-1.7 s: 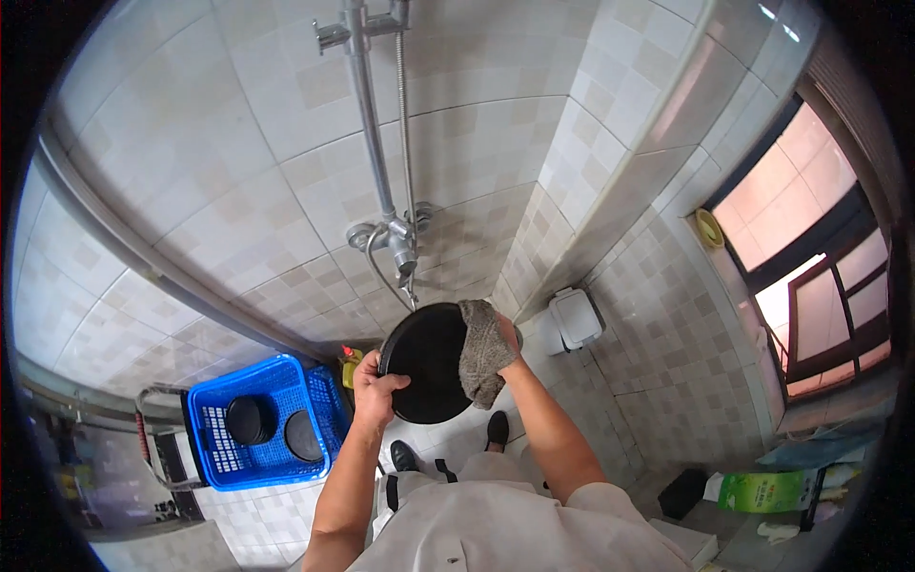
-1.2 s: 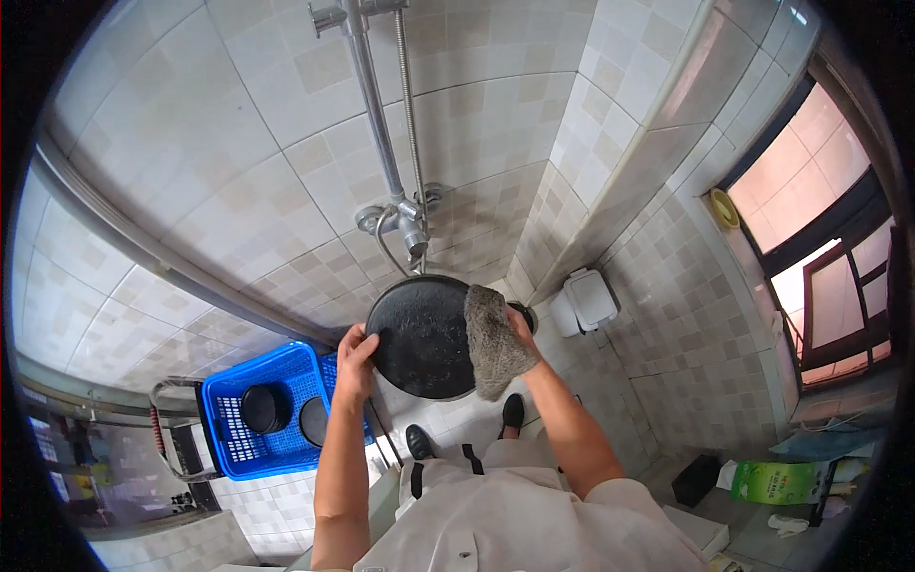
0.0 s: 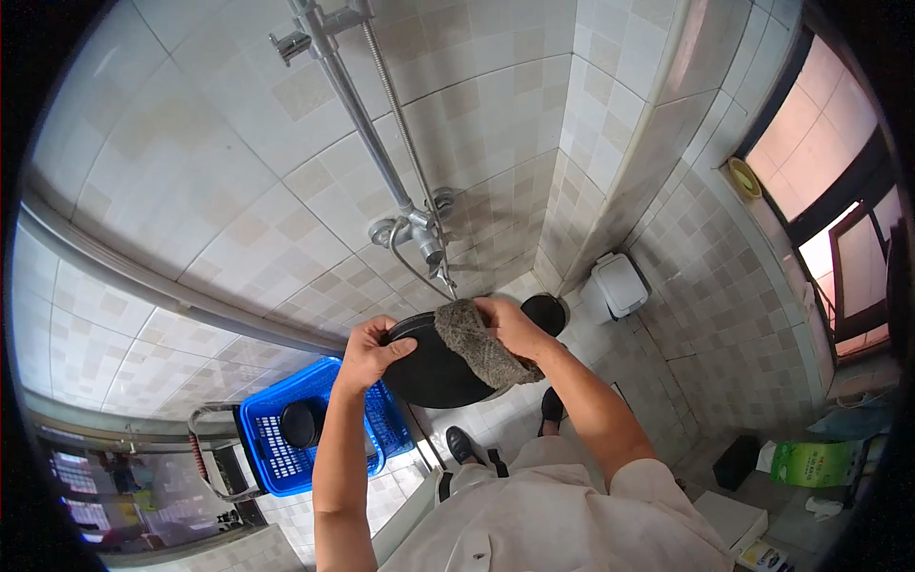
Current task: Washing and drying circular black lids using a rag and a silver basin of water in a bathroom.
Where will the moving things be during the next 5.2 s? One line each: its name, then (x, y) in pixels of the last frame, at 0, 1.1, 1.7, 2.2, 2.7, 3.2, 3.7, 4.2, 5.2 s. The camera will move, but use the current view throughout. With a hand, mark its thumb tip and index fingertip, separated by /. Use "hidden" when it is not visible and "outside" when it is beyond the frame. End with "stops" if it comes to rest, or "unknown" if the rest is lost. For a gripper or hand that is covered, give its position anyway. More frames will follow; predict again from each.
gray-brown rag: (479, 343) (511, 347) (460, 345) (455, 323) (508, 345) (505, 350) (483, 394) (453, 360) (494, 346)
round black lid: (437, 360) (442, 340) (451, 327) (465, 359) (458, 352) (461, 331) (452, 362) (477, 375) (451, 358)
left hand: (413, 342)/(405, 338) (402, 351)/(399, 349) (420, 354)/(418, 348) (440, 364)/(440, 354) (424, 364)/(423, 352) (430, 363)/(421, 357) (431, 391)/(431, 360) (444, 398)/(447, 359) (419, 395)/(421, 345)
right hand: (475, 326)/(464, 310) (518, 321)/(505, 317) (455, 386)/(450, 361) (449, 355)/(449, 334) (505, 312)/(504, 314) (507, 364)/(503, 344) (509, 408)/(493, 396) (469, 367)/(446, 357) (504, 363)/(501, 352)

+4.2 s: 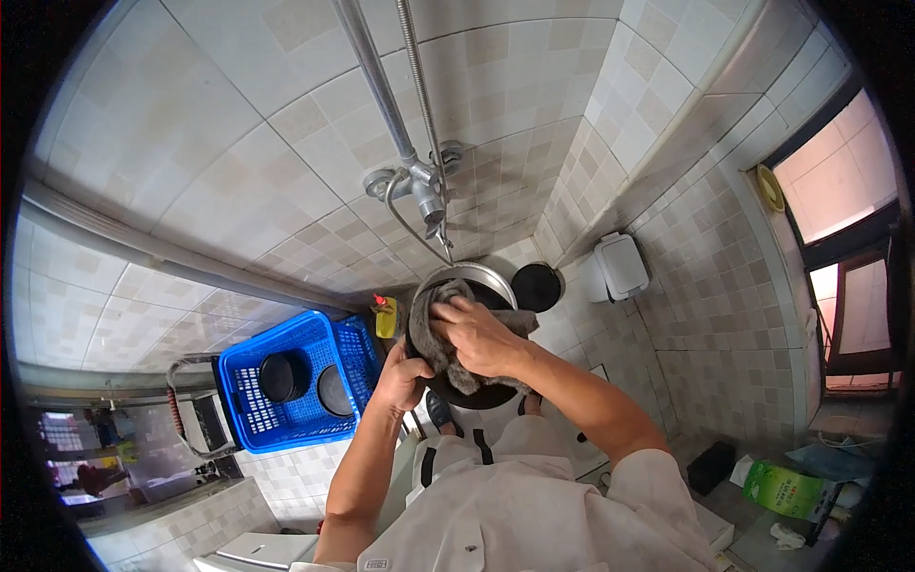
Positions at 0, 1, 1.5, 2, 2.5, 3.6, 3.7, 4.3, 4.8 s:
gray-brown rag: (443, 332) (488, 319) (486, 312) (469, 355) (451, 337) (475, 349) (468, 374) (473, 387) (464, 392)
round black lid: (467, 350) (441, 331) (450, 339) (439, 335) (457, 338) (431, 341) (426, 342) (308, 383) (334, 399)
left hand: (430, 372)/(436, 329) (403, 369)/(410, 312) (417, 376)/(421, 321) (409, 377)/(406, 326) (404, 357)/(417, 329) (397, 353)/(401, 325) (391, 354)/(394, 328) (299, 406)/(293, 398) (323, 415)/(320, 408)
right hand: (460, 341)/(435, 328) (497, 339)/(495, 327) (494, 327)/(493, 312) (482, 351)/(490, 347) (432, 376)/(424, 362) (491, 366)/(485, 353) (483, 384)/(476, 372) (477, 388)/(476, 376) (467, 388)/(465, 378)

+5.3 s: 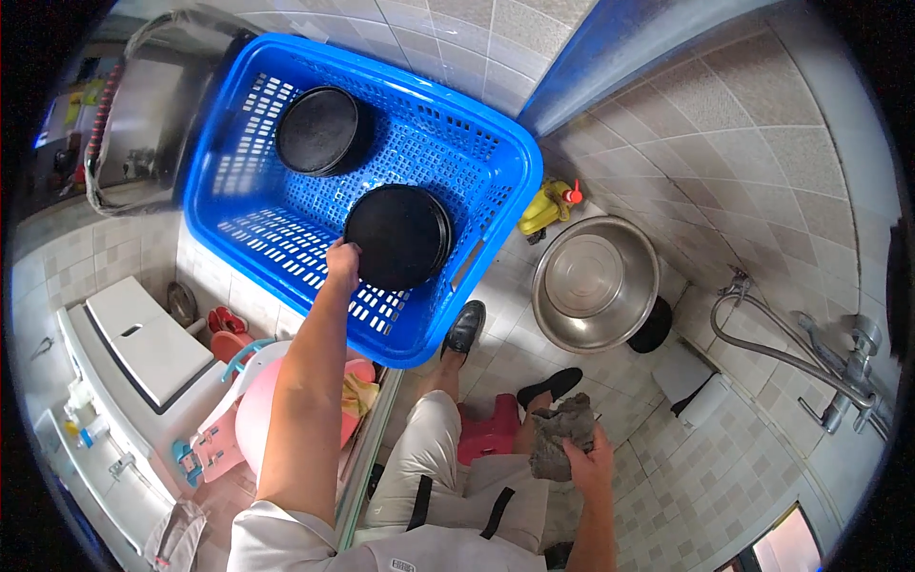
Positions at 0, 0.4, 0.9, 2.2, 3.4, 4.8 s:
gray-brown rag: (562, 436) (539, 435) (543, 418) (589, 418) (602, 423) (728, 544)
round black lid: (652, 325) (652, 325) (652, 325) (652, 325) (649, 327) (708, 497)
left hand: (357, 248)/(357, 234) (360, 248)/(345, 243) (357, 200)/(350, 185) (638, 353)/(640, 348) (637, 342)/(641, 340) (691, 530)/(706, 533)
right hand: (568, 441)/(575, 426) (546, 440)/(555, 423) (563, 431)/(569, 413) (592, 430)/(588, 419) (602, 429)/(597, 422) (740, 542)/(754, 518)

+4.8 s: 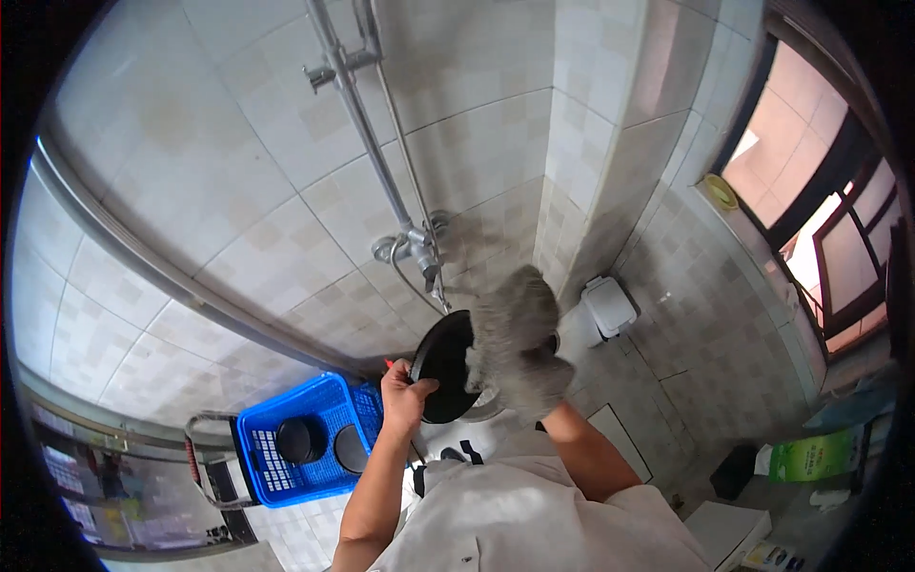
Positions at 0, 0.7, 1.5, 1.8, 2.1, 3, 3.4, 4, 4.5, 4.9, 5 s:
gray-brown rag: (516, 343) (480, 342) (454, 354) (460, 341) (477, 336) (479, 328) (487, 333) (471, 375) (434, 345) (460, 312) (456, 344)
round black lid: (453, 366) (438, 361) (418, 359) (419, 354) (416, 318) (415, 310) (428, 348) (398, 328) (423, 335) (427, 352) (428, 345)
left hand: (431, 386)/(418, 379) (423, 381)/(410, 372) (412, 356)/(400, 347) (404, 353)/(390, 352) (362, 350)/(371, 333) (360, 342)/(363, 339) (392, 355)/(397, 340) (359, 355)/(358, 344) (397, 361)/(393, 355) (405, 361)/(403, 355) (403, 357)/(402, 352)
right hand: (494, 336)/(476, 326) (470, 303)/(469, 305) (460, 357)/(474, 331) (469, 338)/(478, 315) (483, 322)/(483, 307) (484, 321)/(484, 303) (486, 322)/(482, 307) (482, 350)/(476, 345) (431, 395)/(422, 367) (455, 337)/(460, 316) (452, 367)/(455, 356)

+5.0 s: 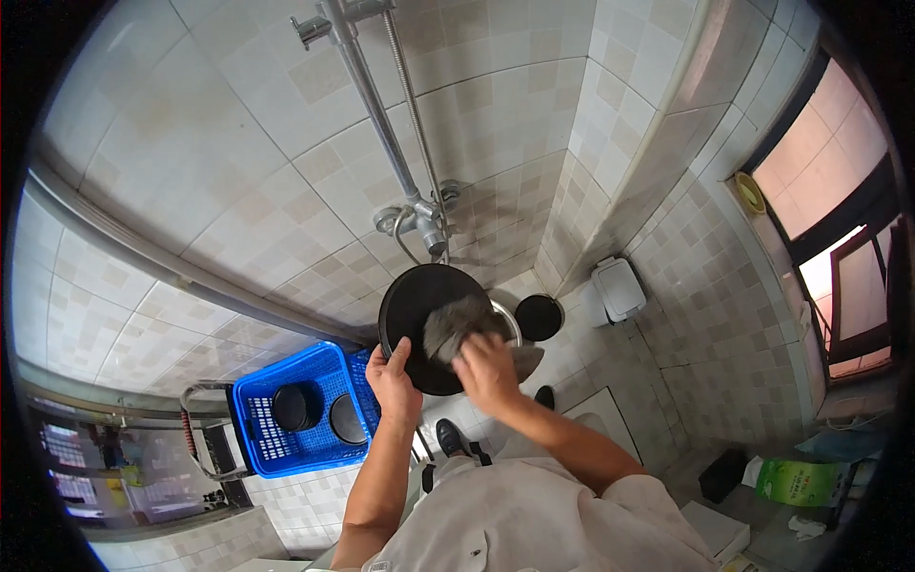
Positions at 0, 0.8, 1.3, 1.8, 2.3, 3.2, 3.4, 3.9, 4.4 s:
gray-brown rag: (465, 332) (482, 352) (466, 367) (451, 366) (434, 347) (459, 317) (474, 345) (446, 416) (486, 396)
round black lid: (435, 327) (433, 312) (440, 339) (450, 331) (456, 350) (444, 355) (432, 352) (396, 369) (309, 417)
left hand: (406, 342)/(405, 336) (384, 340)/(393, 326) (416, 360)/(422, 336) (423, 388)/(429, 345) (424, 391)/(429, 350) (418, 396)/(420, 345) (406, 391)/(404, 347) (375, 408)/(365, 378) (310, 437)/(302, 430)
right hand: (459, 356)/(463, 344) (474, 343)/(472, 327) (485, 389)/(481, 380) (448, 379)/(424, 357) (444, 367)/(434, 356) (475, 329)/(470, 314) (494, 352)/(492, 345) (461, 409)/(448, 400) (492, 394)/(486, 383)

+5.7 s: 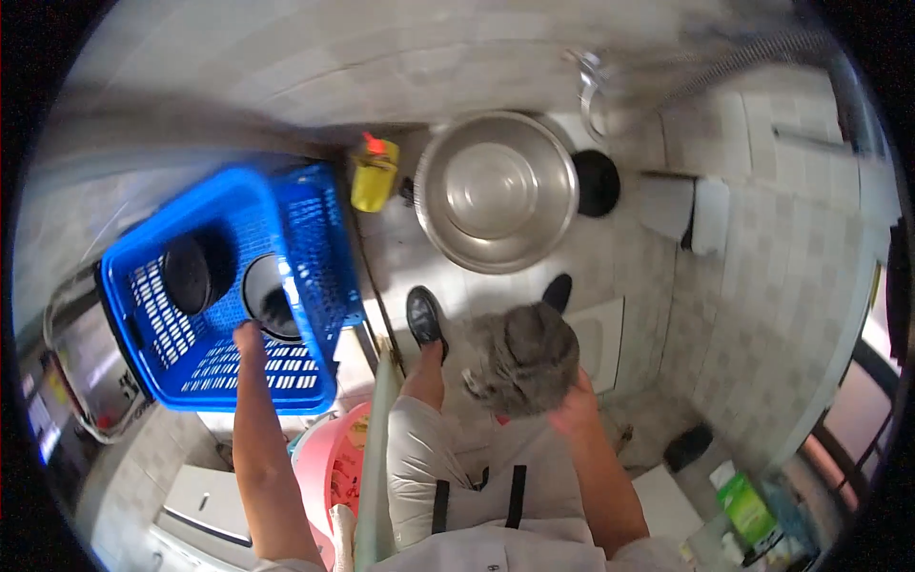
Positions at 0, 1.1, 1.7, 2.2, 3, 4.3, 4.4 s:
gray-brown rag: (520, 360) (611, 312) (616, 312) (635, 303) (716, 363) (775, 321) (774, 307)
round black lid: (595, 183) (595, 183) (583, 181) (620, 194) (611, 265) (754, 405) (753, 396)
left hand: (265, 318)/(267, 317) (618, 256)/(614, 244) (570, 211)/(571, 208) (608, 210)/(610, 204) (551, 300)/(551, 279) outside unknown
right hand: (563, 369)/(558, 342) (618, 329)/(608, 308) (623, 327)/(613, 314) (645, 311)/(635, 300) (699, 354)/(707, 329) (780, 289)/(812, 233) (780, 284)/(804, 225)

